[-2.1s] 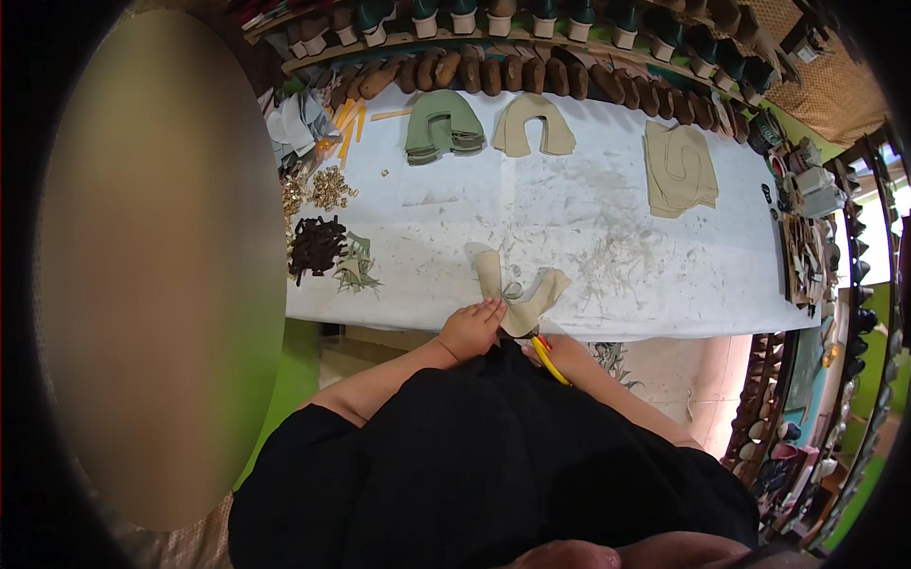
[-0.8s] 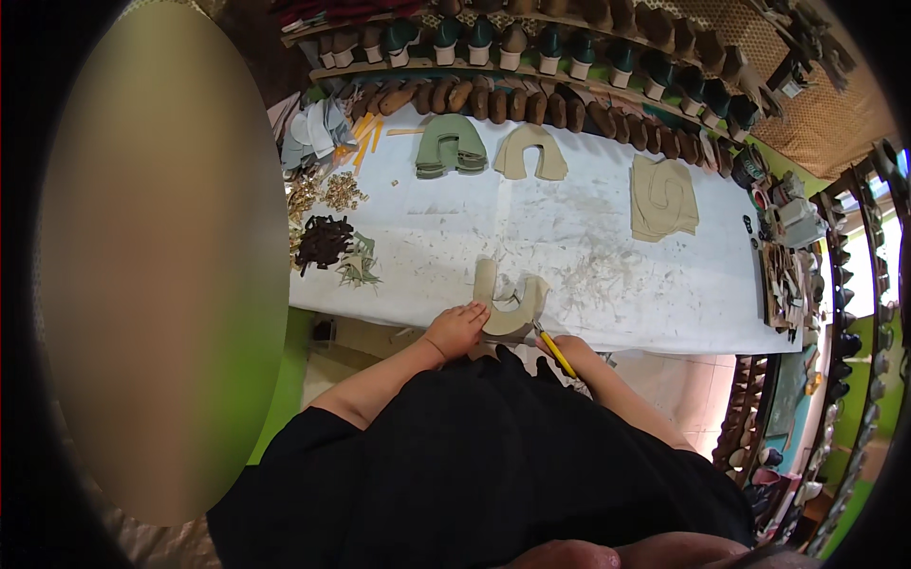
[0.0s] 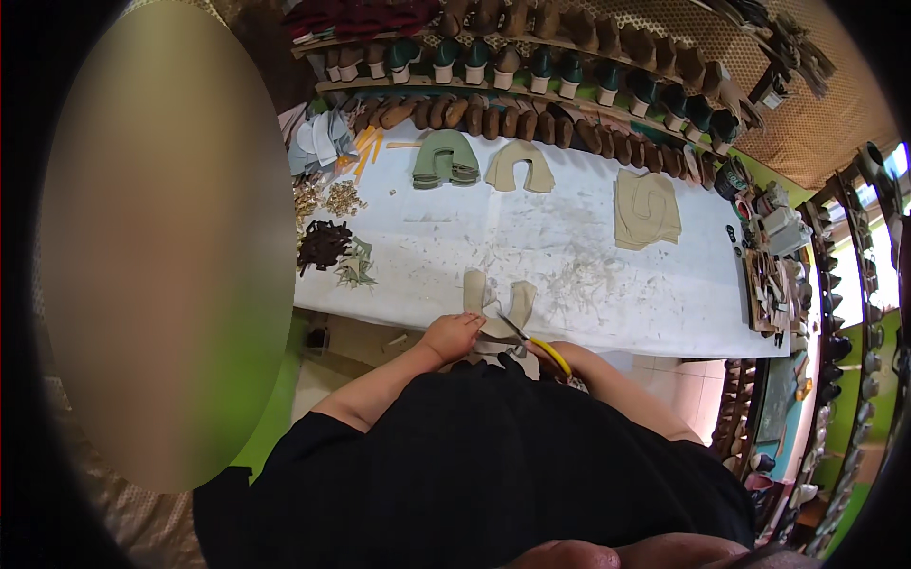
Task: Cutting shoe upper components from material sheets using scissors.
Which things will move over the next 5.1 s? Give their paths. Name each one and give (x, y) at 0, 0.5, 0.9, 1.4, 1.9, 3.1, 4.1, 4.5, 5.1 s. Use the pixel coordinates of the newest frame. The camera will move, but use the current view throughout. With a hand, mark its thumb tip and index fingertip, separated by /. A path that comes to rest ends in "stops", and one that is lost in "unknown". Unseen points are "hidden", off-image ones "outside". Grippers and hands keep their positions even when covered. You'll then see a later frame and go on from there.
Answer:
scissors with yellow and red handles: (530, 341) (508, 332) (509, 317) (497, 320) (494, 322) (491, 324) (474, 325) stops
U-shaped beige and green shoe upper piece: (497, 327) (491, 320) (491, 315) (480, 322) (472, 320) (468, 324) (462, 317) (464, 323) (464, 328)
left hand: (475, 335)/(482, 320) (480, 331)/(479, 322) (478, 329)/(477, 324) (460, 284)/(454, 265) (449, 289)/(443, 284) (450, 288)/(453, 282) (449, 287)/(450, 280) (440, 307)/(434, 270) (444, 311)/(454, 298)
right hand: (524, 343)/(546, 369) (497, 331)/(515, 357) (499, 322)/(524, 337) (492, 332)/(521, 332) (490, 330)/(515, 327) (484, 340)/(511, 338) (461, 334)/(497, 338) (462, 332)/(495, 345) (470, 323)/(487, 351)

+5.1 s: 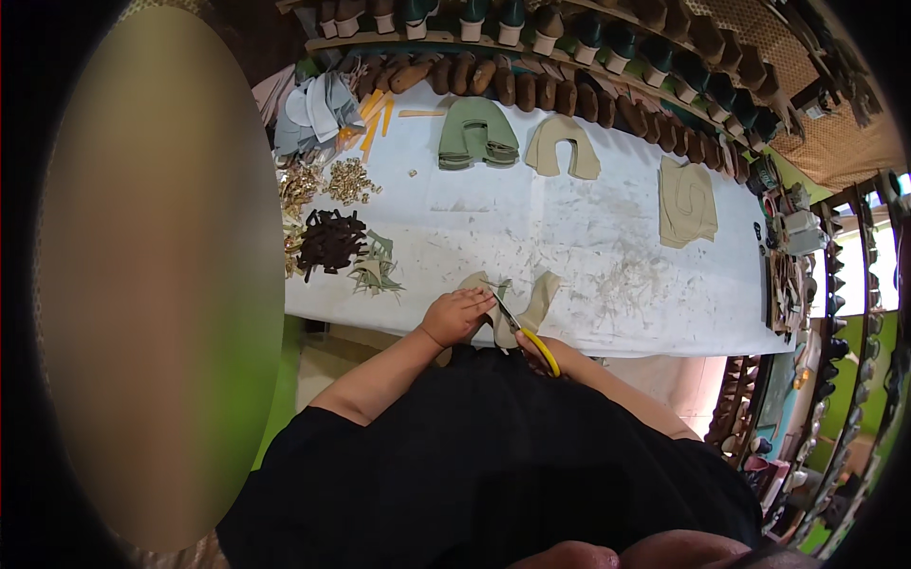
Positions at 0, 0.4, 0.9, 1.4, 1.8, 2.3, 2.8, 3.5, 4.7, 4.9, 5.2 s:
scissors with yellow and red handles: (522, 331) (521, 333) (521, 333) (521, 334) (520, 335) (517, 334) (516, 331) (515, 325) (513, 318) (516, 315) (541, 290)
right hand: (516, 331)/(532, 358) (517, 331)/(528, 359) (514, 334)/(526, 363) (512, 337)/(529, 365) (511, 336)/(526, 365) (508, 333)/(518, 364) (504, 333)/(520, 354) (502, 328)/(519, 350) (498, 321)/(513, 339) (503, 321)/(524, 339) (533, 293)/(543, 317)

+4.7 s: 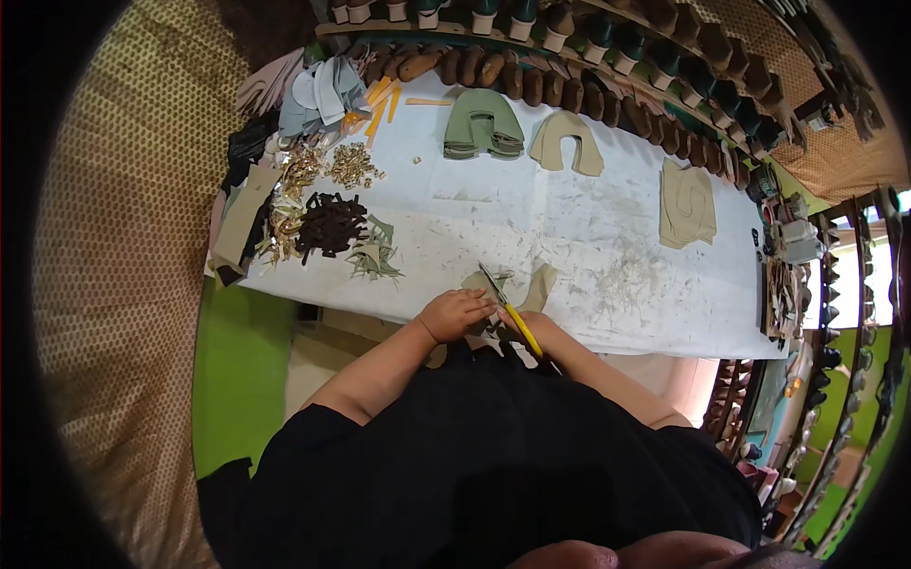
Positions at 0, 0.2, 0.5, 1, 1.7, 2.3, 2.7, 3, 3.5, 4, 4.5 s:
scissors with yellow and red handles: (511, 310) (514, 307) (540, 283) (552, 308) (523, 314) (506, 319) (508, 314) (507, 313) (519, 306) (571, 289) (588, 296)
left hand: (476, 317)/(494, 308) (475, 319)/(494, 310) (484, 319)/(495, 304) (482, 298)/(476, 272) (481, 297)/(473, 279) (482, 300)/(476, 282) (482, 300)/(477, 282) (482, 301)/(476, 282) (483, 300)/(477, 283) (479, 286)/(479, 271) (496, 281)/(497, 272)
right hand: (495, 312)/(510, 332) (501, 313)/(521, 332) (532, 285)/(541, 310) (547, 306)/(562, 333) (513, 315)/(525, 342) (498, 322)/(512, 345) (502, 313)/(509, 346) (498, 313)/(511, 345) (511, 308)/(521, 344) (562, 305)/(589, 298) (582, 310)/(603, 305)

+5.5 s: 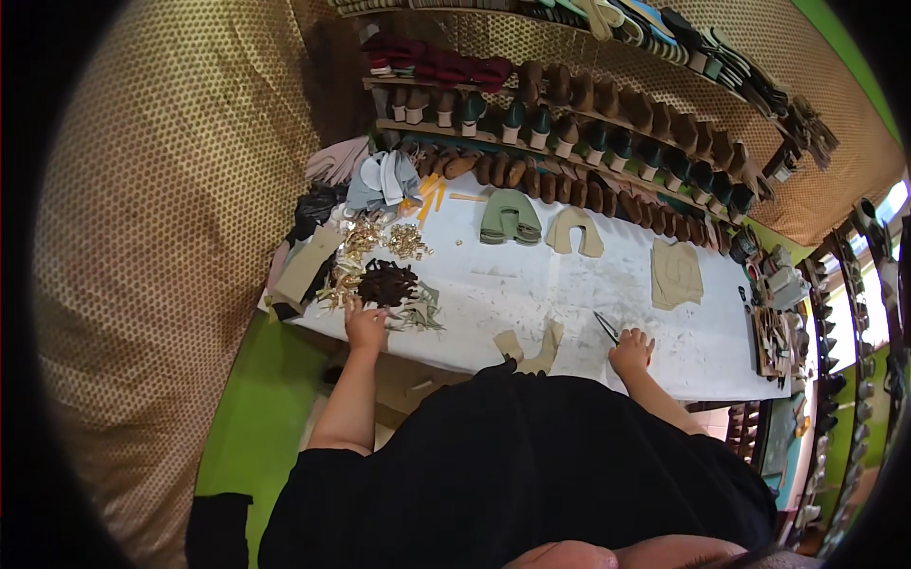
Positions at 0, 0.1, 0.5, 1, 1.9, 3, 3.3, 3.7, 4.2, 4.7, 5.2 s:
U-shaped beige and green shoe upper piece: (534, 361) (534, 361) (534, 361) (534, 361) (534, 361) (642, 325) (653, 302) (620, 296) (645, 301) (611, 290) (620, 294)
left hand: (386, 314)/(382, 308) (392, 314)/(388, 303) (482, 328)/(485, 315) (521, 328)/(517, 327) (421, 330)/(415, 331) (590, 347)/(582, 296) (632, 325)/(622, 294) (610, 303)/(608, 301) (630, 314)/(618, 281) (589, 273)/(592, 275) (596, 279)/(601, 281)
right hand: (614, 351)/(626, 338) (604, 352)/(616, 333) (580, 374)/(594, 342) (574, 384)/(594, 344) (563, 340)/(580, 333) (633, 317)/(630, 305) (657, 284)/(651, 272) (632, 314)/(628, 304) (633, 284)/(635, 261) (624, 311)/(624, 284) (622, 318)/(623, 303)

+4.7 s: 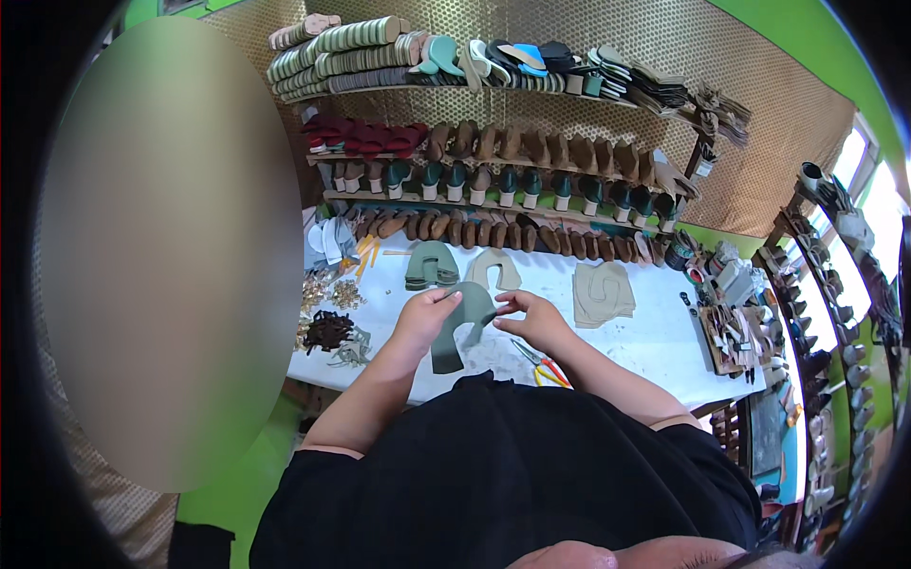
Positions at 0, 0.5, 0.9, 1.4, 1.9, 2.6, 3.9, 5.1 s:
U-shaped beige and green shoe upper piece: (470, 303) (481, 306) (444, 278) (472, 311) (496, 311) (508, 323) (508, 301) (527, 302)
left hand: (458, 293)/(467, 296) (464, 297)/(475, 300) (425, 275)/(436, 275) (453, 299)/(477, 300) (473, 319)/(455, 294) (490, 345)/(490, 346) (472, 338)/(472, 334) (424, 355)/(405, 327)
right hand: (497, 323)/(500, 300) (500, 330)/(505, 319) (516, 330)/(517, 330) (479, 361)/(491, 304) (514, 313)/(498, 320) (526, 302)/(526, 305) (537, 292)/(539, 292) (538, 298)/(539, 296)

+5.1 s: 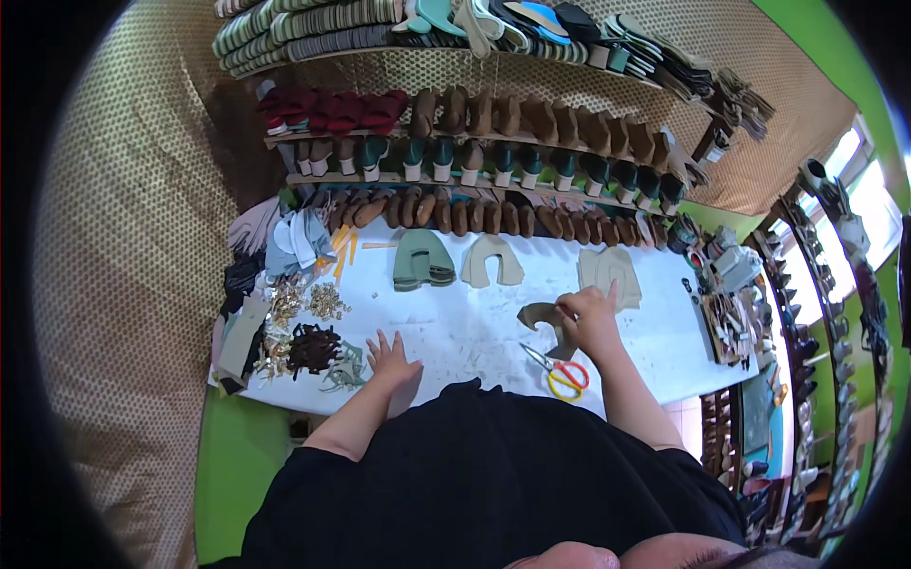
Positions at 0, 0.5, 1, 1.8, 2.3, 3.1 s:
U-shaped beige and green shoe upper piece: (548, 316) (499, 292) (483, 255) stops
left hand: (422, 364)/(395, 333) (410, 355)/(385, 334) (407, 362)/(386, 339) stops
right hand: (560, 311)/(560, 308) (514, 283)/(513, 280) (488, 249)/(489, 246) (481, 271)/(478, 252) (474, 277)/(472, 256) (474, 265)/(471, 252)

